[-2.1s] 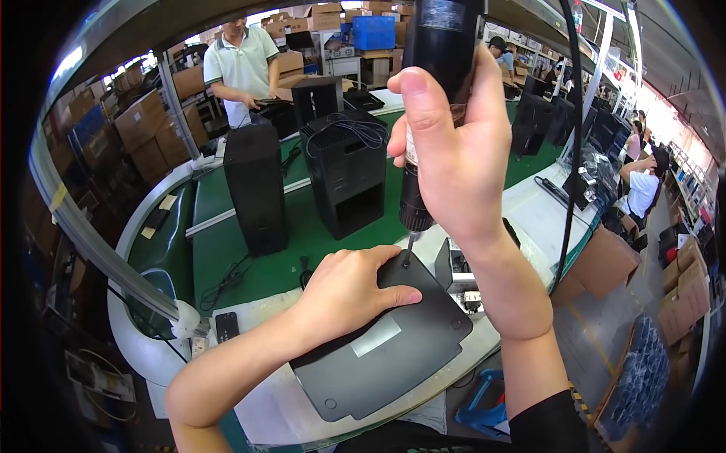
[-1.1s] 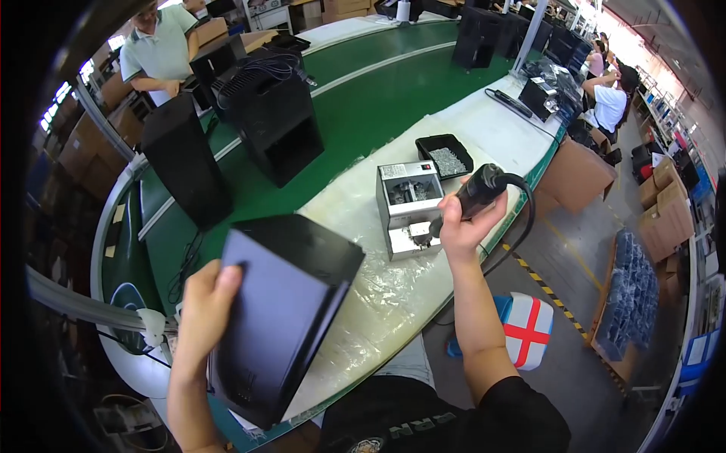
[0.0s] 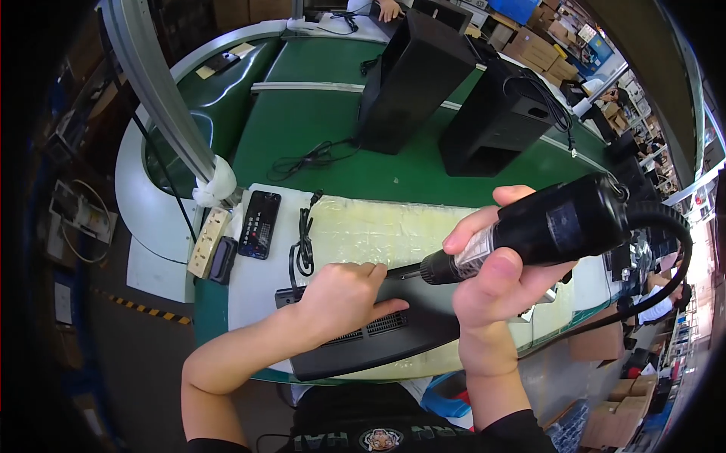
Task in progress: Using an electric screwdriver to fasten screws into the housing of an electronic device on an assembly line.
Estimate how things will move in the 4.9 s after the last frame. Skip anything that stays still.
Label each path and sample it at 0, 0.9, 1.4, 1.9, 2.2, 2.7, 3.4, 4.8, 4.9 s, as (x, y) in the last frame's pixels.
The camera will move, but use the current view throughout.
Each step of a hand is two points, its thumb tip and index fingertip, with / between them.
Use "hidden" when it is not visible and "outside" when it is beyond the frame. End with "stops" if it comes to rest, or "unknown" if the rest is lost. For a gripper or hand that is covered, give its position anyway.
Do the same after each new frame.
black corded electric screwdriver: (522, 236) (620, 324) (573, 306) (533, 280) (476, 263) (452, 253) (588, 308) (413, 261) (410, 260)
black vented device housing: (380, 323) (387, 307) (416, 293) (415, 304) (407, 311) (406, 314) (429, 284) (400, 316) (397, 318)
left hand: (401, 308)/(370, 283) (279, 305)/(260, 272) (337, 315)/(318, 281) (370, 312)/(347, 284) (375, 313)/(353, 287) (373, 311)/(353, 286) (348, 309)/(332, 281) (362, 324)/(345, 284) (360, 330)/(347, 283)
right hand: (517, 258)/(571, 180) (646, 336)/(646, 289) (580, 304)/(598, 300) (581, 326)/(534, 210) (467, 319)/(466, 202) (422, 327)/(443, 198) (587, 303)/(615, 308) (376, 335)/(377, 214) (366, 337)/(368, 216)

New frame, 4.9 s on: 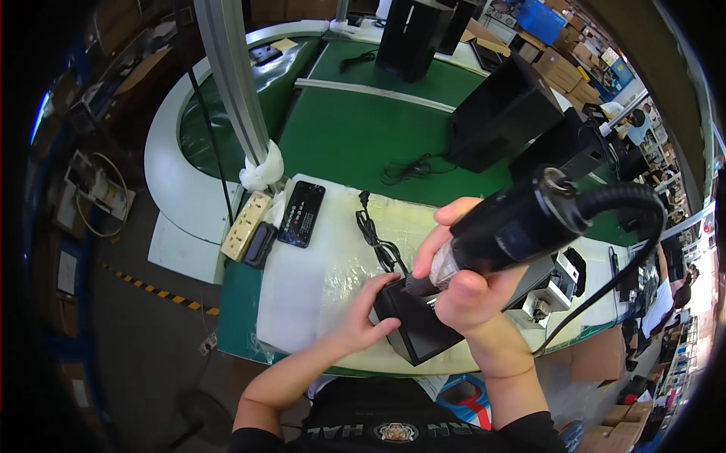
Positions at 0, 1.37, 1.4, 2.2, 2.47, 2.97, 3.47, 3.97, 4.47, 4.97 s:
black corded electric screwdriver: (499, 236) (579, 274) (581, 274) (596, 287) (598, 293) (599, 340) (591, 311) (637, 259) (620, 229) (601, 212)
black vented device housing: (433, 311) (431, 99) (439, 98) (500, 115) stops
black vented device housing: (505, 113) (505, 113) (505, 113) (513, 119) (509, 125) (406, 227) (363, 291) (421, 304) stops
left hand: (400, 321)/(392, 275) (379, 67)/(377, 90) (392, 61)/(387, 84) (550, 79)/(544, 85) (538, 102)/(521, 115) (354, 251)/(366, 229) (289, 286)/(290, 279) (443, 316)/(440, 264) (441, 313)/(437, 263) (434, 315)/(433, 264)
right hand: (475, 290)/(456, 204) (595, 281)/(597, 265) (596, 281)/(598, 265) (605, 296)/(604, 279) (612, 306)/(608, 286) (606, 344)/(615, 345) (589, 309)/(610, 310) (650, 271)/(660, 249) (621, 233)/(640, 218) (596, 217)/(615, 197)

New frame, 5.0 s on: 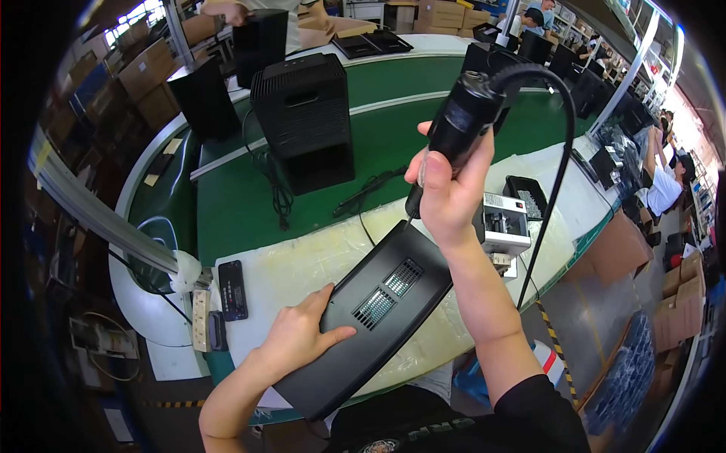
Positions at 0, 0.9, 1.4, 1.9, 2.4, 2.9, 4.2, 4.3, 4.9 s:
black corded electric screwdriver: (450, 142) (544, 245) (415, 283) (338, 270) (331, 248) (316, 239) (633, 98) (613, 41) outside
black vented device housing: (365, 319) (370, 318) (354, 335) (356, 332) (360, 338) (357, 336) (389, 282) stops
left hand: (351, 334)/(330, 287) (325, 338)/(307, 301) (345, 337)/(319, 301) (347, 335)/(319, 299) (346, 339)/(317, 303) (344, 329)/(317, 295) (438, 243)/(402, 184) (437, 247)/(403, 186) (440, 242)/(406, 195)
right hand: (435, 155)/(467, 109) (539, 247)/(569, 230) (406, 343)/(429, 194) (320, 321)/(348, 210) (292, 300)/(316, 218) (298, 293)/(321, 193) (675, 87)/(652, 53) (653, 24)/outside outside

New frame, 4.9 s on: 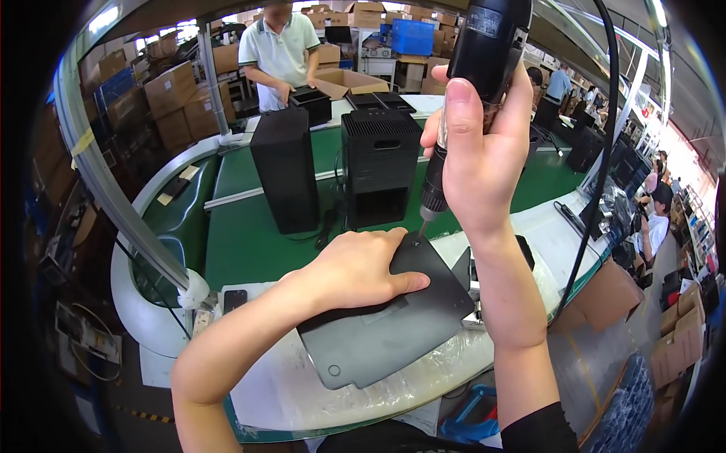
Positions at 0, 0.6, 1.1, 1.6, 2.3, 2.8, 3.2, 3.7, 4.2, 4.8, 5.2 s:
black corded electric screwdriver: (467, 96) (607, 193) (532, 293) (527, 304) (387, 272) (340, 270) (341, 270) (548, 303) (526, 311) (318, 326) (285, 316)
black vented device housing: (383, 315) (376, 308) (376, 330) (361, 349) (358, 356) (360, 362) (361, 366) (364, 344) (372, 335) (366, 345) (366, 347)
left hand: (424, 283)/(400, 246) (308, 229)/(329, 240) (288, 308)/(297, 307) (362, 307)/(354, 310) (347, 363)/(326, 332) (349, 364)/(324, 332) (345, 361)/(325, 335) (281, 391)/(260, 367) (307, 379)/(293, 363) (323, 372)/(309, 359) (325, 370)/(309, 357)
right hand: (462, 85)/(476, 52) (623, 180)/(628, 157) (521, 293)/(551, 279) (555, 305)/(559, 258) (372, 289)/(407, 221) (317, 299)/(334, 243) (333, 301)/(337, 241) (546, 298)/(572, 293) (535, 310)/(548, 285) (300, 341)/(323, 275) (265, 352)/(286, 287)

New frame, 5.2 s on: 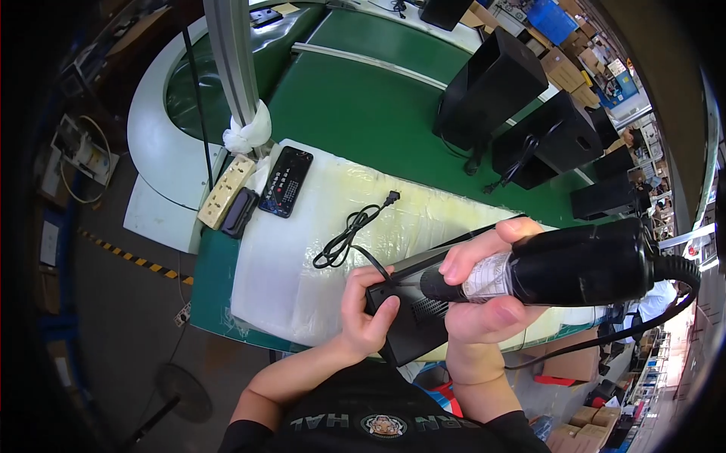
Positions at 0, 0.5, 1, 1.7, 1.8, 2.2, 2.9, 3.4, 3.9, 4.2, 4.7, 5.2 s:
black corded electric screwdriver: (535, 270) (607, 315) (575, 315) (564, 333) (550, 326) (512, 306) (613, 380) (567, 295) (575, 274) (585, 299) (589, 301) (589, 350)
black vented device housing: (445, 292) (454, 287) (461, 278) (451, 290) (449, 290) (442, 296) (437, 251) (428, 101) (438, 81) (504, 103) stops
black vented device housing: (490, 91) (490, 91) (490, 91) (490, 91) (490, 91) (490, 91) (490, 91) (490, 91) (490, 91) (490, 91) (527, 118) (429, 192)
left hand: (394, 300)/(384, 278) (382, 298)/(371, 271) (369, 293)/(367, 264) (394, 301)/(386, 276) (396, 300)/(387, 276) (395, 308)/(384, 276) (374, 325)/(372, 284) (400, 112)/(396, 123) (422, 34)/(404, 40) (539, 97)/(525, 83) (537, 107)/(518, 115) (372, 243)/(388, 224)
right hand: (521, 320)/(501, 215) (623, 335)/(621, 260) (571, 312)/(595, 320) (570, 384)/(543, 247) (546, 379)/(519, 245) (468, 367)/(477, 230) (624, 398)/(637, 363) (581, 302)/(579, 285) (586, 284)/(586, 268) (591, 314)/(586, 287) (596, 313)/(597, 294) (600, 357)/(601, 357)

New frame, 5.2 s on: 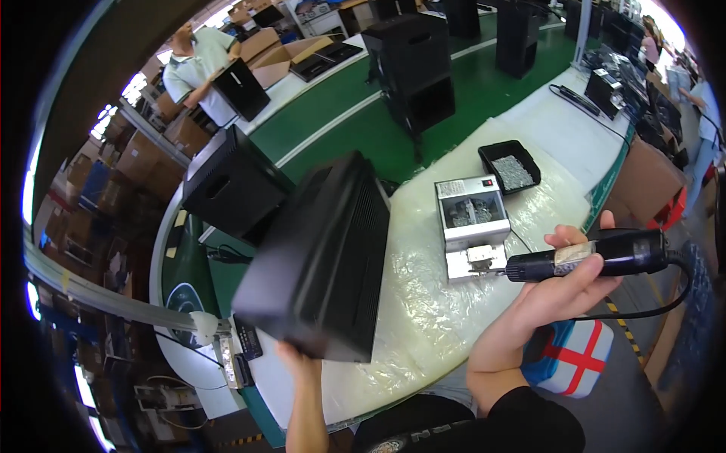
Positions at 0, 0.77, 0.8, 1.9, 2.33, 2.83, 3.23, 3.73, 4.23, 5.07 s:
black corded electric screwdriver: (584, 257) (508, 246) (487, 225) (226, 221) (329, 155) (526, 217) (430, 227) (273, 208) (278, 215) (303, 261)
black vented device housing: (320, 258) (362, 285) (361, 284) (368, 304) (345, 290) (322, 342) (321, 344) (313, 347) (312, 347) (302, 347)
left hand: (279, 345)/(288, 322) (331, 300)/(312, 277) (333, 301)/(313, 277) (340, 303)/(314, 279) (322, 307)/(304, 276) (288, 375)/(279, 325) (294, 365)/(283, 318) (294, 365)/(284, 320) (297, 367)/(286, 323) (321, 295)/(317, 284)
right hand: (606, 255)/(624, 236) (493, 256)/(555, 173) (481, 240)/(553, 145) (222, 255)/(230, 187) (284, 216)/(337, 112) (515, 224)/(555, 191) (414, 254)/(483, 145) (257, 236)/(290, 147) (262, 245)/(298, 160) (292, 288)/(335, 183)

